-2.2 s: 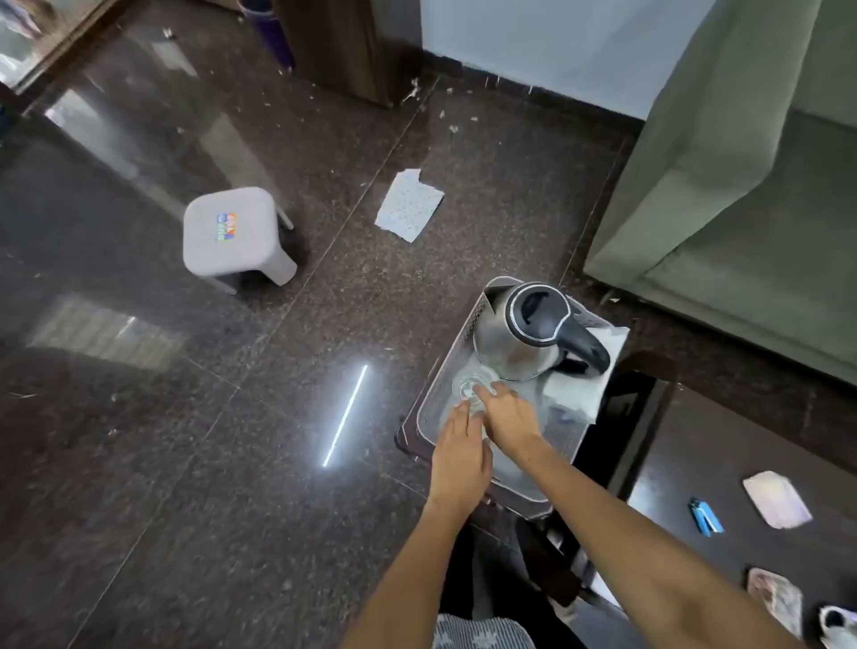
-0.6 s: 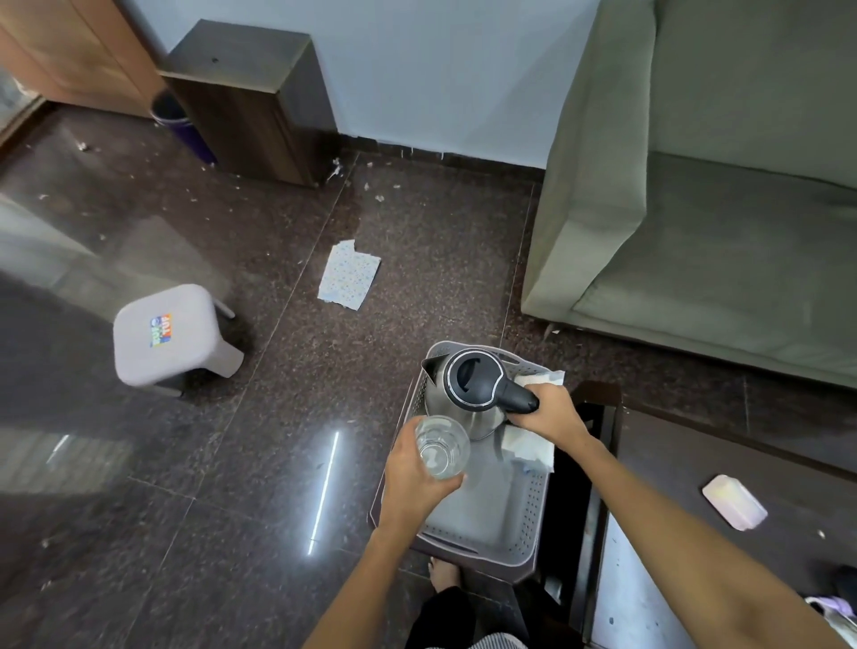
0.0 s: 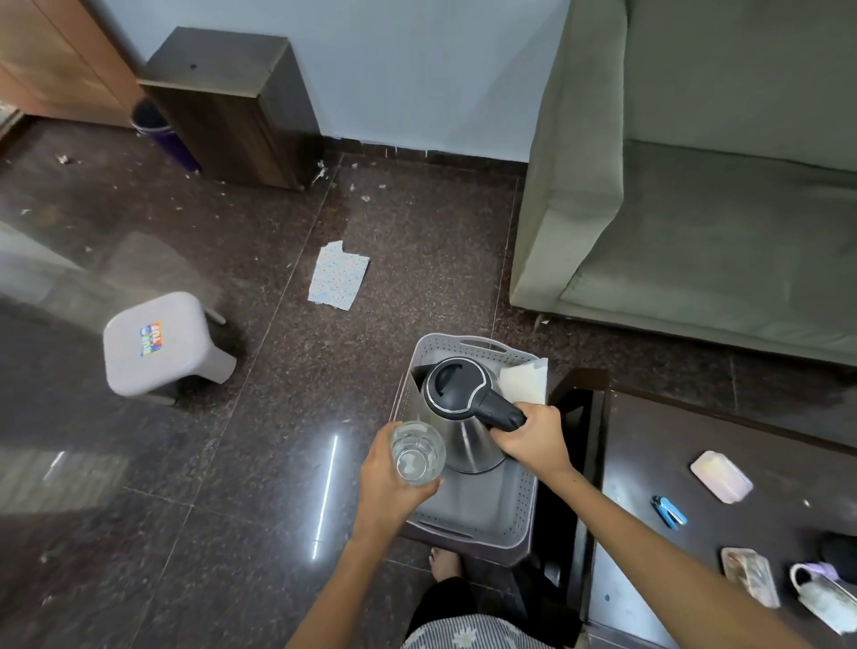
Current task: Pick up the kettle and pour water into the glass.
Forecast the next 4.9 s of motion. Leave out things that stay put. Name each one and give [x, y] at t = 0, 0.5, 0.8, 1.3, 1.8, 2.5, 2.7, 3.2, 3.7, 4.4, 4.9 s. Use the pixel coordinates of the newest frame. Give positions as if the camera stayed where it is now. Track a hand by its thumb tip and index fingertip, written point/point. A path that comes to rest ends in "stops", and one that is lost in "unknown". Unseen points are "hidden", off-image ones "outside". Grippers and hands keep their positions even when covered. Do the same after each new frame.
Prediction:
steel electric kettle: [461, 412] [581, 482] outside outside outside outside outside outside outside outside outside
clear drinking glass: [416, 452] [477, 508] [626, 632] outside [691, 620] [692, 618] [693, 618] stops
left hand: [443, 484]/[409, 429] [512, 553]/[467, 475] outside/[621, 600] outside/[703, 619] outside/[682, 589] outside/[683, 592] outside/[683, 591] outside/[680, 588] outside/[680, 591] [700, 648]/[677, 588] [698, 646]/[675, 588]
right hand: [494, 430]/[524, 435] [651, 539]/[694, 556] outside outside outside outside outside outside outside outside outside

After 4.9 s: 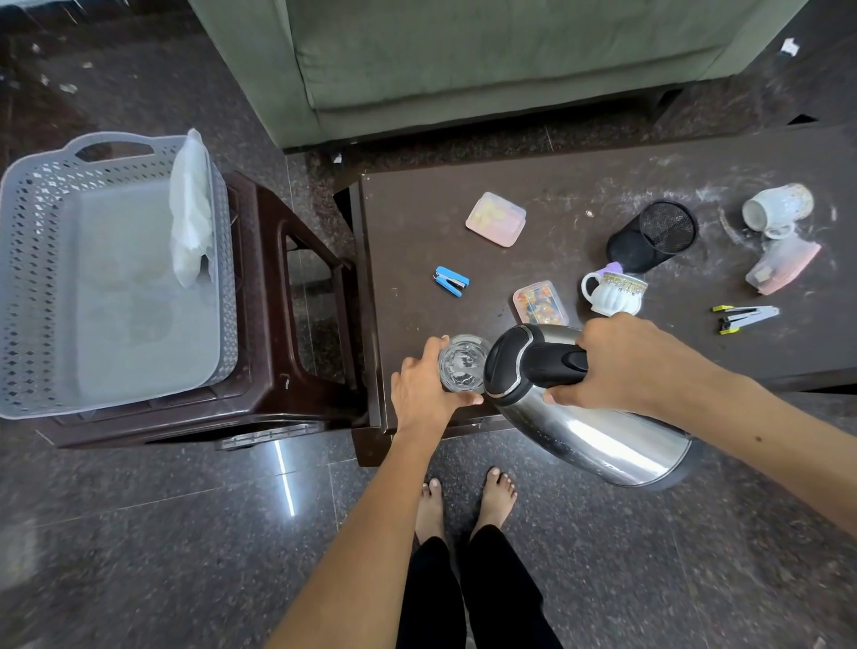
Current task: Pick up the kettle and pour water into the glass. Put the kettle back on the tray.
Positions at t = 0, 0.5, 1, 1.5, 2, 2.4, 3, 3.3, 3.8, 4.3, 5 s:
steel electric kettle: [578, 404] [581, 402] [581, 403] [572, 403] [576, 410] [572, 402] [569, 410] [587, 423] [357, 373] outside outside
left hand: [477, 393]/[445, 347] [477, 392]/[446, 346] [476, 392]/[444, 342] [476, 390]/[445, 340] [473, 391]/[444, 341] [477, 392]/[445, 339] [472, 367]/[471, 354] [495, 405]/[522, 370] [9, 319]/[204, 290] outside outside
right hand: [548, 386]/[603, 368] [542, 379]/[592, 357] [542, 377]/[592, 353] [532, 372]/[574, 351] [535, 385]/[586, 362] [557, 401]/[625, 390] [608, 446]/[675, 450] [683, 498]/[775, 519] [378, 453]/[528, 449] outside outside

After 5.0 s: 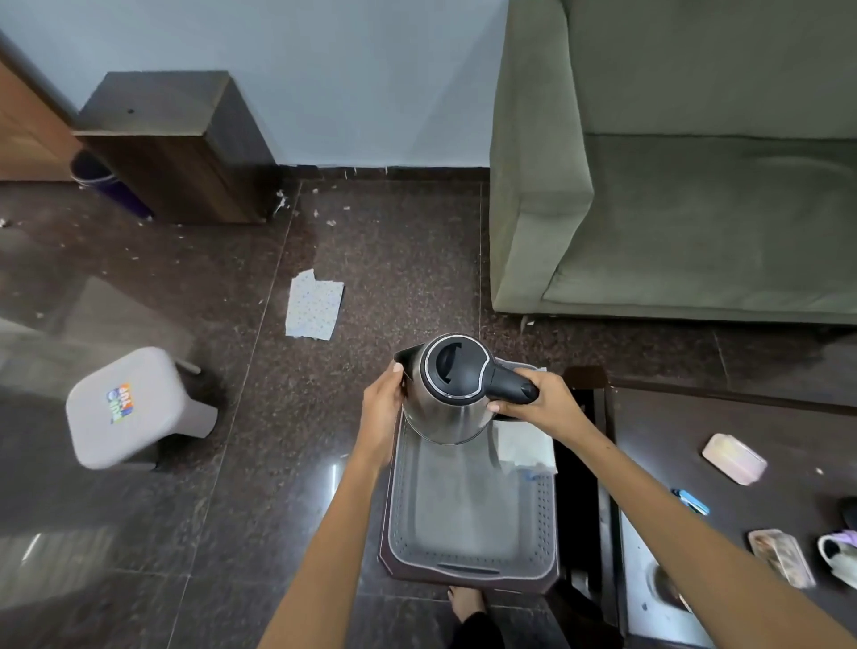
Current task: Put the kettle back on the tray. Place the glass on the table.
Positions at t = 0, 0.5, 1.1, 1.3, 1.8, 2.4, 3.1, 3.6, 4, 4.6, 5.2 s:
clear drinking glass: [674, 589] [674, 589] [674, 589] [674, 589] [674, 589] [696, 595] outside outside outside outside outside
left hand: [405, 365]/[427, 354] [425, 397]/[433, 369] [424, 418]/[427, 380] [421, 425]/[416, 393] [603, 543]/[611, 528] [716, 607]/[715, 595] outside outside outside outside outside
right hand: [486, 412]/[489, 382] [494, 417]/[508, 400] [492, 420]/[508, 403] [509, 421]/[515, 394] [711, 548]/[717, 528] [715, 639]/[718, 576] outside outside outside outside outside

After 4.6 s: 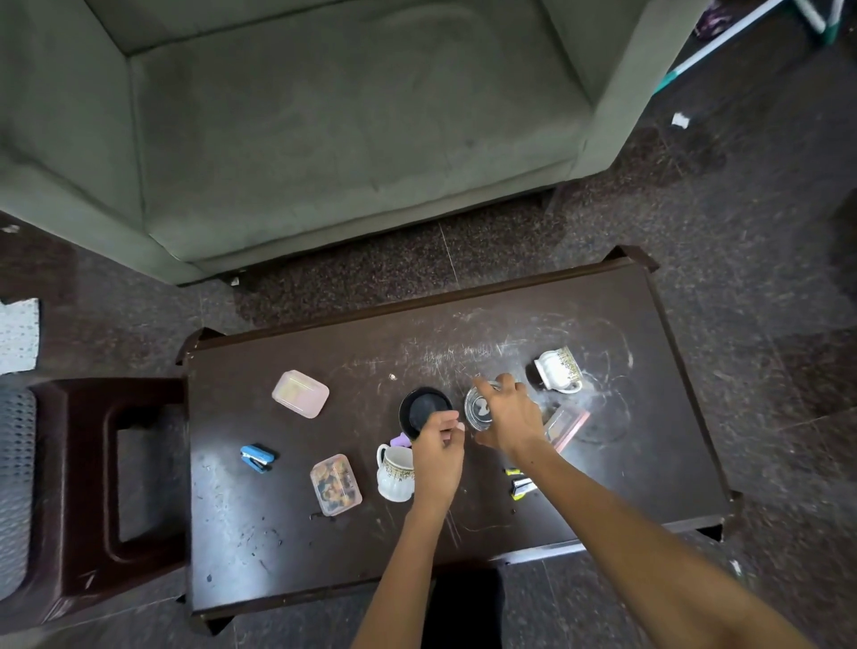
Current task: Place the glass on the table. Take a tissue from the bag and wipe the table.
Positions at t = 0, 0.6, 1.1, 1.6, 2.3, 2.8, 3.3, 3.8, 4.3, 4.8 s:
blue-zip plastic bag of tissues: outside outside outside outside outside outside [77, 466] [137, 494] [113, 559] [113, 574]
left hand: [456, 423]/[457, 413] [459, 433]/[460, 423] [411, 567]/[412, 547] outside outside outside outside [19, 547]/[21, 544] outside outside
right hand: [479, 438]/[477, 381] [491, 441]/[486, 379] [463, 530]/[460, 491] [117, 648]/[123, 618] outside outside outside/[14, 506] [73, 528]/[66, 508] [8, 619]/outside [24, 612]/[7, 607]

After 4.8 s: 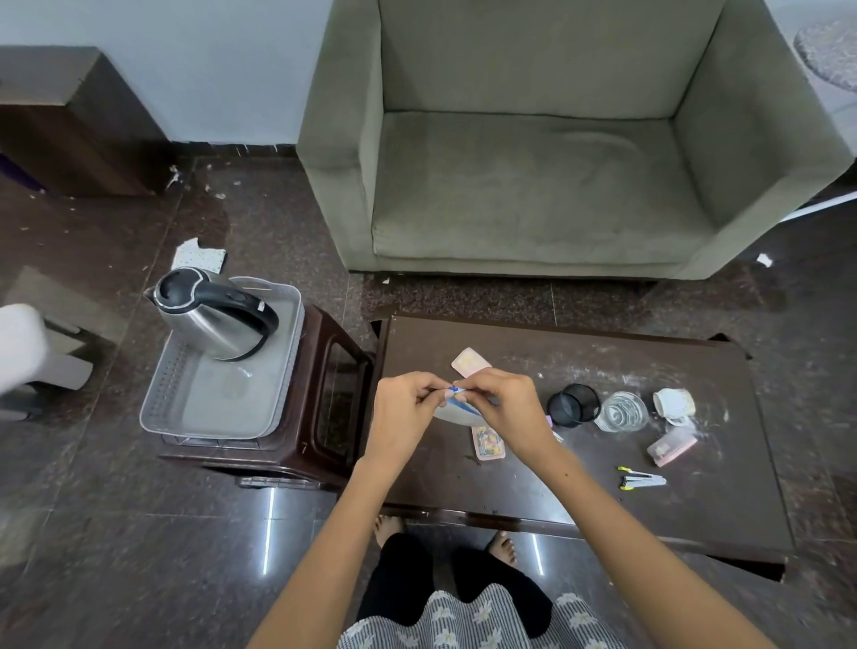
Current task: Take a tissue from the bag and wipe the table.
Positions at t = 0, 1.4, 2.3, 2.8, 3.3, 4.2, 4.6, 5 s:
blue-zip plastic bag of tissues: [457, 405] [467, 367] [447, 376] [446, 382] [446, 389] [433, 380] [428, 387] [427, 405]
left hand: [445, 392]/[450, 389] [456, 380]/[456, 368] [449, 372]/[451, 366] [440, 378]/[447, 378] [421, 386]/[434, 378] [411, 409]/[424, 359] [402, 410]/[427, 364] [398, 420]/[422, 376]
right hand: [464, 393]/[456, 387] [460, 373]/[457, 375] [454, 368]/[449, 370] [452, 376]/[446, 384] [454, 376]/[450, 389] [455, 428]/[452, 419] [443, 407]/[434, 399] [442, 399]/[427, 392]

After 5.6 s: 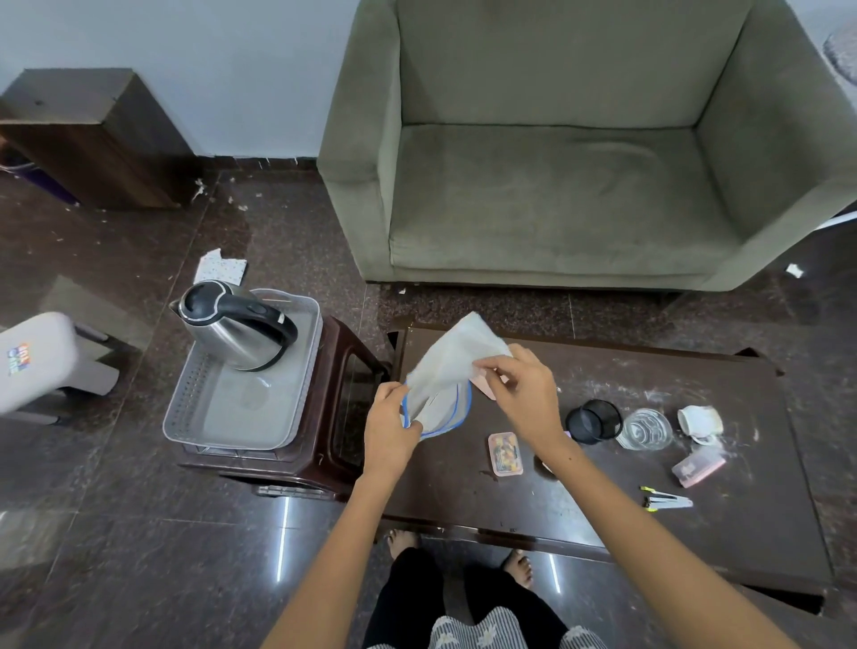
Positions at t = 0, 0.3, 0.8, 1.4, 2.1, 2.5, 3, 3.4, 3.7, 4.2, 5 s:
blue-zip plastic bag of tissues: [439, 408] [427, 388] [443, 392] [452, 450] [460, 456] [461, 449] [451, 438] [447, 452] [440, 420] [431, 408] [431, 408]
white paper tissue: [458, 353] [493, 363] [467, 354] [447, 391] [430, 385] [434, 389] [505, 388] [496, 406] [505, 386] [493, 412] [492, 430]
left hand: [413, 425]/[409, 390] [412, 415]/[402, 384] [451, 421]/[447, 389] [424, 407]/[425, 396] [435, 413]/[437, 415] [439, 412]/[442, 414] [404, 402]/[403, 403] [405, 428]/[406, 429] [408, 414]/[409, 408] [473, 419]/[472, 422] [481, 428]/[479, 427]
right hand: [490, 368]/[478, 362] [503, 379]/[502, 370] [446, 369]/[467, 389] [460, 415]/[465, 426] [434, 406]/[439, 412] [442, 406]/[450, 415] [508, 405]/[515, 413] [496, 422]/[504, 428] [509, 405]/[502, 403] [502, 426]/[510, 417] [500, 436]/[504, 433]

